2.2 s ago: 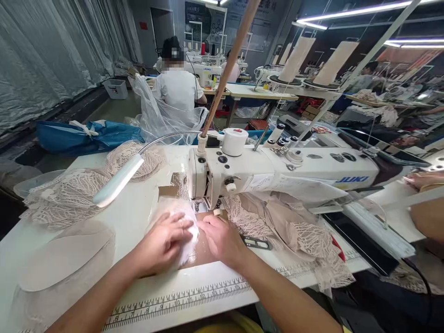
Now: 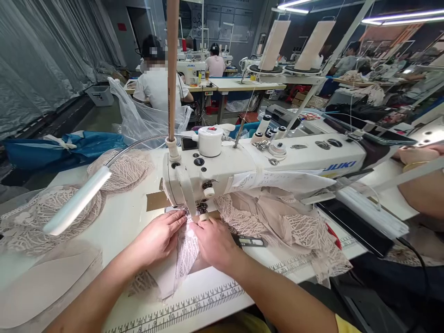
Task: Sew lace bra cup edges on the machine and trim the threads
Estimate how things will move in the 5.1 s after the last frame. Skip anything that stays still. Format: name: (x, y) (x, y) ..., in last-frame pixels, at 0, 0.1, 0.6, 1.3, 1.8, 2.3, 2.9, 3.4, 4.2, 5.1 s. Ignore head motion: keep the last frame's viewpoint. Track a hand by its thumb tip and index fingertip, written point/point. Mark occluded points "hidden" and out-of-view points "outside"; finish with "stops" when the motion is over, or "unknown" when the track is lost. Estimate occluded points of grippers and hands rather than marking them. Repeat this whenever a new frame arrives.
beige lace bra cup: (166, 262) (165, 262) (154, 252) (155, 252) (154, 251) (153, 250) (153, 248) (149, 225) (148, 214) (164, 249)
left hand: (177, 231)/(189, 219) (174, 233)/(188, 223) (180, 247)/(178, 256) (181, 255)/(194, 250) (179, 253)/(193, 246) (176, 254)/(192, 242) (171, 248)/(189, 232) (170, 228)/(188, 219) (177, 218)/(187, 217) (183, 228)/(187, 229)
right hand: (199, 234)/(192, 229) (199, 233)/(193, 230) (207, 234)/(200, 236) (211, 262)/(197, 255) (212, 258)/(196, 254) (211, 253)/(200, 251) (209, 250)/(201, 250) (201, 233)/(191, 230) (200, 227)/(189, 219) (198, 229)/(195, 231)

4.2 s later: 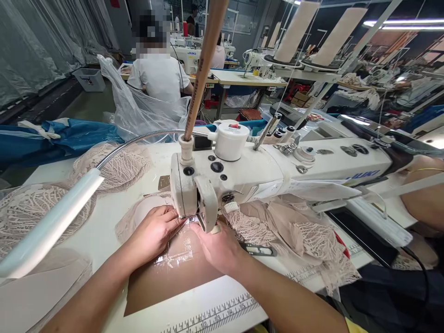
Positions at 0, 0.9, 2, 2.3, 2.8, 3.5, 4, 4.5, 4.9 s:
beige lace bra cup: (146, 219) (164, 261) (163, 256) (164, 247) (162, 243) (162, 233) (159, 228) stops
left hand: (179, 225)/(190, 223) (186, 236)/(190, 236) (181, 241)/(191, 228) (178, 239)/(190, 231) (174, 241)/(192, 233) (180, 234)/(194, 229) (177, 233)/(184, 231) (180, 240)/(191, 234) (183, 241)/(190, 234)
right hand: (205, 234)/(191, 225) (203, 236)/(198, 239) (203, 237)/(195, 235) (202, 235)/(193, 231) (201, 238)/(193, 234) (204, 236)/(192, 227) (203, 231)/(193, 226) (203, 236)/(193, 232) (203, 239)/(193, 235)

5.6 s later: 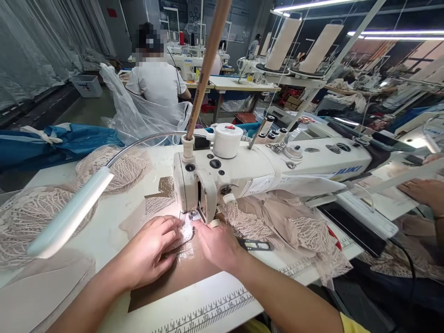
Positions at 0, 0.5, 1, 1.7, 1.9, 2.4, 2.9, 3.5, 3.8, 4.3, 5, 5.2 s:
beige lace bra cup: (154, 225) (153, 230) (156, 224) (153, 227) (153, 226) (152, 225) (152, 223) (150, 214) (146, 208) (139, 203) (138, 207) (138, 207)
beige lace bra cup: (42, 296) (42, 296) (42, 296) (42, 296) (42, 296) (42, 296) (42, 296) (42, 296) (42, 296) (42, 296) (161, 311) (181, 279)
left hand: (176, 247)/(183, 241) (168, 251)/(183, 242) (179, 240)/(184, 244) (184, 246)/(190, 240) (185, 239)/(193, 231) (188, 235)/(194, 229) (185, 237)/(192, 230) (182, 228)/(180, 235) (176, 220)/(177, 222) (155, 221)/(156, 201) (156, 305)/(160, 255) (176, 260)/(182, 246)
right hand: (203, 231)/(194, 228) (190, 232)/(194, 238) (187, 239)/(185, 239) (197, 243)/(189, 239) (202, 243)/(195, 241) (202, 241)/(193, 236) (204, 240)/(194, 234) (203, 235)/(190, 224) (201, 232)/(190, 226) (201, 232)/(190, 228) (201, 236)/(195, 239) (197, 258)/(197, 262)

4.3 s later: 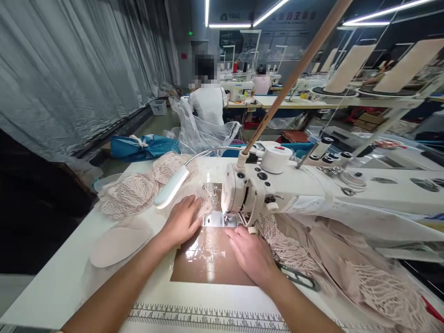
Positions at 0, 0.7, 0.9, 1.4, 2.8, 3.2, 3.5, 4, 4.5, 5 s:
beige lace bra cup: (117, 252) (192, 293) (211, 276) (209, 269) (199, 254) (197, 251) (197, 244) (197, 245) (197, 240) (198, 235)
left hand: (198, 215)/(200, 199) (196, 278)/(201, 243) (211, 254)/(217, 244) (214, 228)/(213, 231) (221, 237)/(229, 234) (218, 236)/(227, 234) (211, 233)/(224, 230) (216, 240)/(231, 233) (215, 235)/(229, 228) (217, 233)/(228, 230)
right hand: (235, 238)/(225, 232) (236, 240)/(229, 241) (230, 258)/(229, 263) (226, 251)/(229, 247) (240, 238)/(234, 242) (238, 244)/(232, 246) (237, 241)/(231, 243) (236, 238)/(228, 234) (235, 236)/(229, 229) (238, 240)/(228, 230)

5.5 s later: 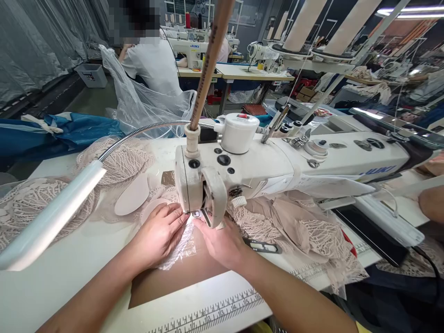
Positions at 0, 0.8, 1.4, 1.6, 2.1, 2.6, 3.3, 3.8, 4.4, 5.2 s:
beige lace bra cup: (164, 225) (162, 224) (163, 229) (163, 230) (162, 227) (161, 224) (160, 221) (161, 220) (161, 218) (160, 212)
left hand: (183, 227)/(189, 225) (180, 235)/(176, 244) (176, 224)/(166, 238) (179, 231)/(166, 243) (183, 239)/(198, 230) (186, 236)/(195, 226) (180, 243)/(192, 239) (181, 245)/(193, 244) (184, 235)/(195, 227) (184, 230)/(196, 225)
right hand: (206, 228)/(193, 219) (208, 228)/(200, 228) (211, 239)/(197, 241) (209, 238)/(198, 238) (211, 242)/(196, 236) (208, 231)/(194, 219) (212, 245)/(195, 243) (209, 245)/(196, 246) (206, 249)/(200, 250) (209, 232)/(197, 223)

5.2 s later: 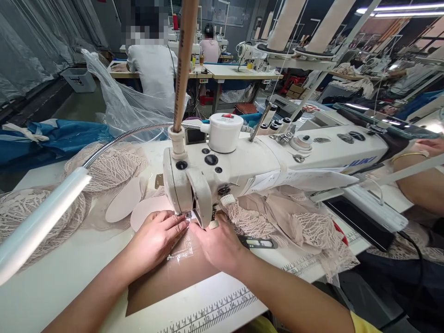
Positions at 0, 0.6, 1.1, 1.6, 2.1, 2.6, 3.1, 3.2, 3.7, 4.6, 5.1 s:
beige lace bra cup: (154, 216) (149, 211) (160, 245) (158, 243) (155, 237) (143, 222) (144, 213) (144, 212) (139, 210) (165, 281) (161, 304)
black thread snips: (258, 242) (258, 242) (258, 242) (258, 242) (258, 242) (258, 242) (258, 242) (258, 242) (245, 236) (228, 258) (189, 250)
left hand: (179, 232)/(191, 226) (174, 228)/(181, 227) (182, 244)/(184, 237) (181, 243)/(191, 231) (179, 239)/(191, 229) (171, 229)/(187, 223) (170, 221)/(178, 221) (172, 221)/(176, 221) (163, 225)/(170, 223) (172, 245)/(169, 245) (172, 262)/(180, 266)
right hand: (205, 233)/(192, 224) (203, 232)/(190, 222) (206, 231)/(195, 228) (201, 238)/(198, 239) (204, 245)/(196, 242) (202, 237)/(188, 226) (202, 233)/(189, 224) (202, 234)/(189, 225) (259, 245)/(240, 235) (228, 260)/(212, 250) (187, 257)/(175, 245)

